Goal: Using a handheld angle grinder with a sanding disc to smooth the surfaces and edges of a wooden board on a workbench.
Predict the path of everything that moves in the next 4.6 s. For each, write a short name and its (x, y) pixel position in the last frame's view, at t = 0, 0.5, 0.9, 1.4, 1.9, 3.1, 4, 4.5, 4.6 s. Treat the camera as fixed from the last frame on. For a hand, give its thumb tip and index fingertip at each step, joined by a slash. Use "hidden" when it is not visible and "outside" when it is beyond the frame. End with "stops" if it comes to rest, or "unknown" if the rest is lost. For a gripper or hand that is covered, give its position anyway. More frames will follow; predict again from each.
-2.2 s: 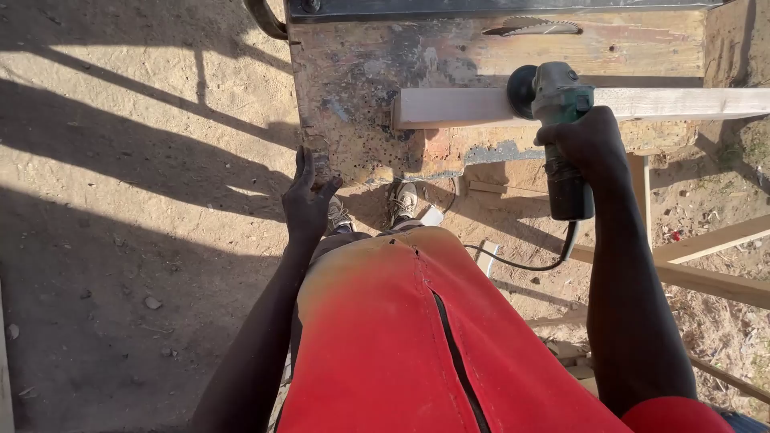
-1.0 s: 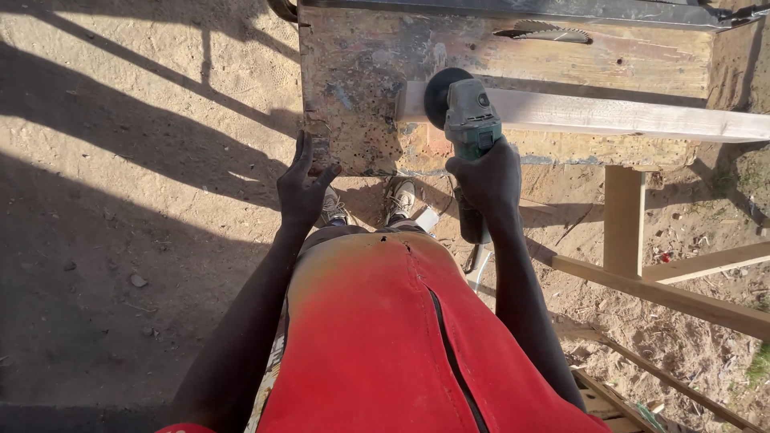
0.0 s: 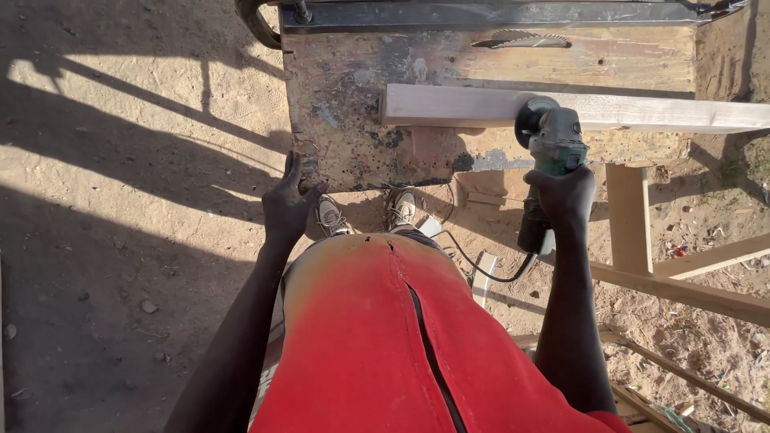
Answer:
green and grey angle grinder: (556, 164) (414, 163) (523, 163) (445, 116) (440, 103) (440, 129) (630, 142) outside outside
left hand: (326, 187)/(299, 154) (329, 184)/(301, 154) (331, 185)/(304, 156) (323, 188)/(297, 160) (322, 190)/(296, 160) (324, 191)/(297, 160) (376, 150)/(373, 128) (544, 135)/(543, 88) (541, 132)/(535, 97)
right hand: (525, 178)/(546, 174) (406, 179)/(427, 163) (500, 182)/(520, 169) (416, 154)/(446, 133) (417, 140)/(445, 128) (414, 162)/(447, 146) (595, 154)/(615, 158) (752, 145)/(765, 155) (757, 150)/(769, 157)

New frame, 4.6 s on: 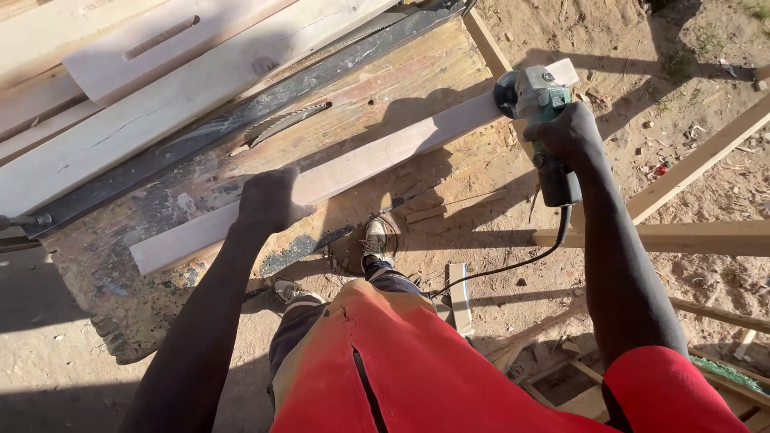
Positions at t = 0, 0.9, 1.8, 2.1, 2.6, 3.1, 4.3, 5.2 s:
green and grey angle grinder: (549, 114) (592, 129) (616, 120) (563, 138) (461, 169) (492, 159) (436, 188) (493, 173)
long pale wooden board with slot: (359, 165) (336, 179) (339, 179) (337, 182) (345, 175) (341, 174) (336, 174) (328, 192)
left hand: (312, 211)/(295, 179) (283, 183)/(285, 171) (291, 188)/(293, 175) (284, 197)/(289, 175) (279, 203)/(283, 177) (233, 228)/(236, 198) (228, 226)/(228, 198) (246, 253)/(232, 208)
right hand: (521, 139)/(545, 136) (571, 152)/(581, 152) (584, 141)/(602, 144) (543, 166)/(561, 156) (449, 195)/(465, 180) (469, 186)/(490, 172) (414, 217)/(439, 205) (472, 193)/(494, 191)

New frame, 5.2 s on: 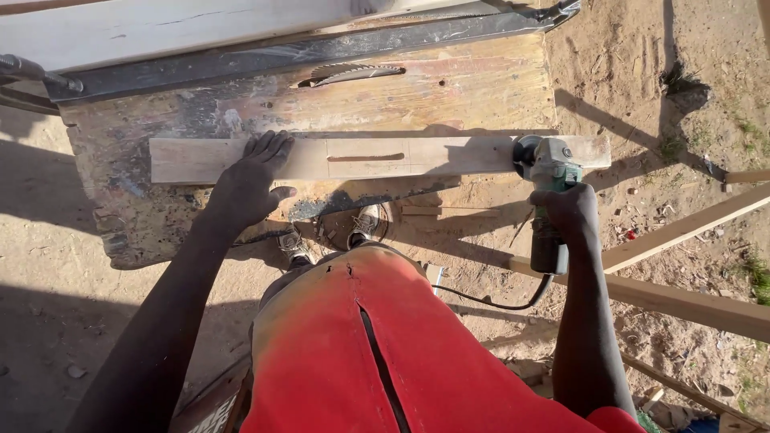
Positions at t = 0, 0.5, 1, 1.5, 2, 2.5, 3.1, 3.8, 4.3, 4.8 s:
green and grey angle grinder: (553, 188) (460, 169) (499, 159) (575, 163) (505, 160) (553, 158) (597, 166) (625, 160) (591, 151) (529, 152)
long pale wooden board with slot: (380, 158) (381, 158) (352, 156) (349, 155) (363, 156) (360, 154) (347, 155) stops
left hand: (294, 192)/(293, 142) (298, 182)/(309, 138) (280, 187)/(275, 140) (279, 186)/(275, 140) (292, 187)/(281, 138) (288, 186)/(285, 138) (308, 171)/(300, 120) (293, 185)/(281, 137) (287, 188)/(279, 138) (305, 187)/(284, 138)
right hand: (529, 200)/(546, 204) (443, 193)/(460, 188) (478, 183)/(493, 178) (549, 178)/(566, 181) (492, 182)/(504, 182) (547, 179)/(553, 182) (590, 187)/(597, 192) (599, 177)/(617, 184) (572, 169)/(584, 172) (528, 177)/(530, 173)

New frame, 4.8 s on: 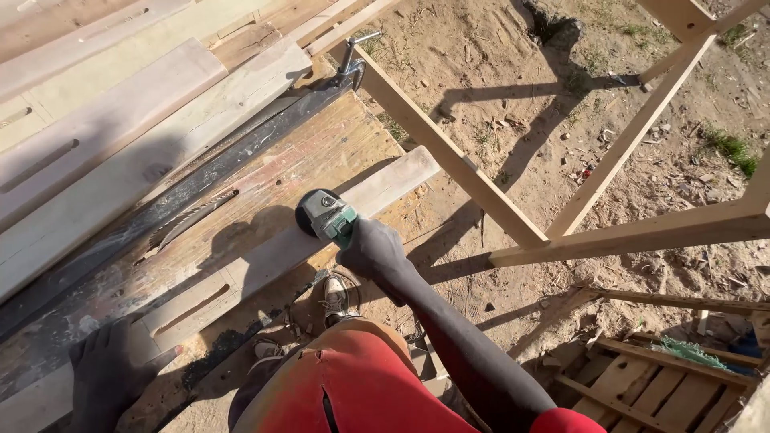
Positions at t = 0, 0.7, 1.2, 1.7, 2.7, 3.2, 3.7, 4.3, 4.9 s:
green and grey angle grinder: (343, 227) (354, 232) (324, 245) (248, 305) (322, 261) (251, 308) (349, 236) (360, 218) (343, 222)
long pale wooden board with slot: (214, 296) (214, 293) (195, 311) (179, 321) (174, 324) (175, 320) (175, 316) (185, 311) (182, 309)
left hand: (176, 355)/(135, 322) (148, 374)/(116, 337) (109, 399)/(86, 352) (97, 410)/(69, 365) (85, 417)/(58, 369) (91, 411)/(57, 363) (90, 410)/(59, 362) (93, 406)/(68, 363) (104, 402)/(72, 357)
right hand: (354, 250)/(357, 243) (348, 260)/(367, 258) (316, 282)/(334, 261) (243, 343)/(266, 315) (308, 297)/(335, 273) (257, 338)/(271, 328) (343, 268)/(358, 256) (354, 244)/(368, 236) (343, 253)/(354, 245)

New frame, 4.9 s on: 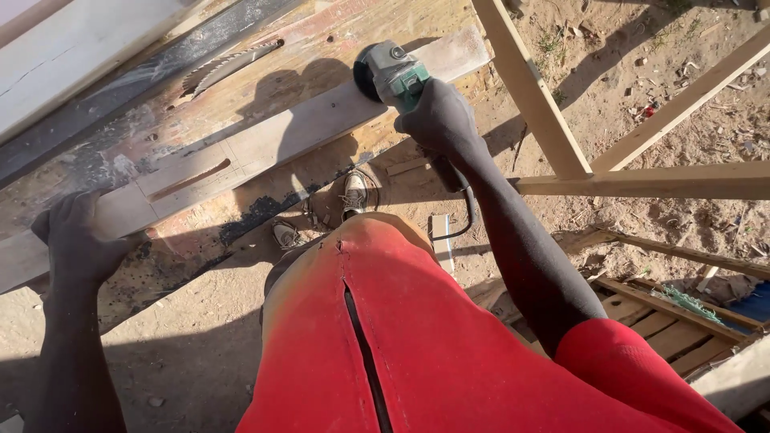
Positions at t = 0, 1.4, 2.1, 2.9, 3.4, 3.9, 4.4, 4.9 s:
green and grey angle grinder: (411, 90) (462, 70) (531, 58) (523, 28) (513, 43) (500, 30) (437, 83) (500, 68)
long pale wooden board with slot: (219, 164) (202, 172) (202, 166) (202, 166) (200, 167) (202, 165) (204, 162) (196, 168)
left hand: (145, 237)/(111, 189) (264, 163)/(281, 141) (281, 163)/(258, 109) (279, 165)/(258, 111) (277, 164)/(257, 111) (278, 165)/(258, 108) (273, 169)/(247, 107) (191, 200)/(169, 149)
right hand: (405, 128)/(419, 121) (449, 106)/(463, 98) (512, 89)/(523, 77) (508, 63)/(516, 47) (495, 79)/(523, 60) (486, 66)/(497, 53) (432, 121)/(444, 102) (484, 103)/(499, 94)

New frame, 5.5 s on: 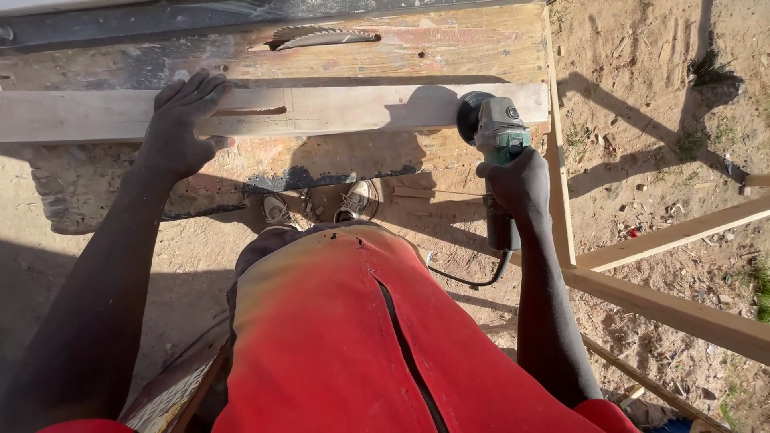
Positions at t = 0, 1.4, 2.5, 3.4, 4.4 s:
green and grey angle grinder: (505, 152) (413, 143) (424, 132) (365, 139) (367, 166)
long pale wooden board with slot: (255, 112) (318, 122) (347, 124) (362, 123) (357, 124)
left hand: (228, 142)/(225, 83) (219, 163)/(203, 106) (196, 164)/(175, 106) (193, 161)/(178, 103) (191, 167)/(191, 109)
right hand: (481, 177)/(496, 174) (393, 172)/(406, 164) (394, 159)/(419, 158) (349, 166)/(370, 164) (353, 193)/(374, 185)

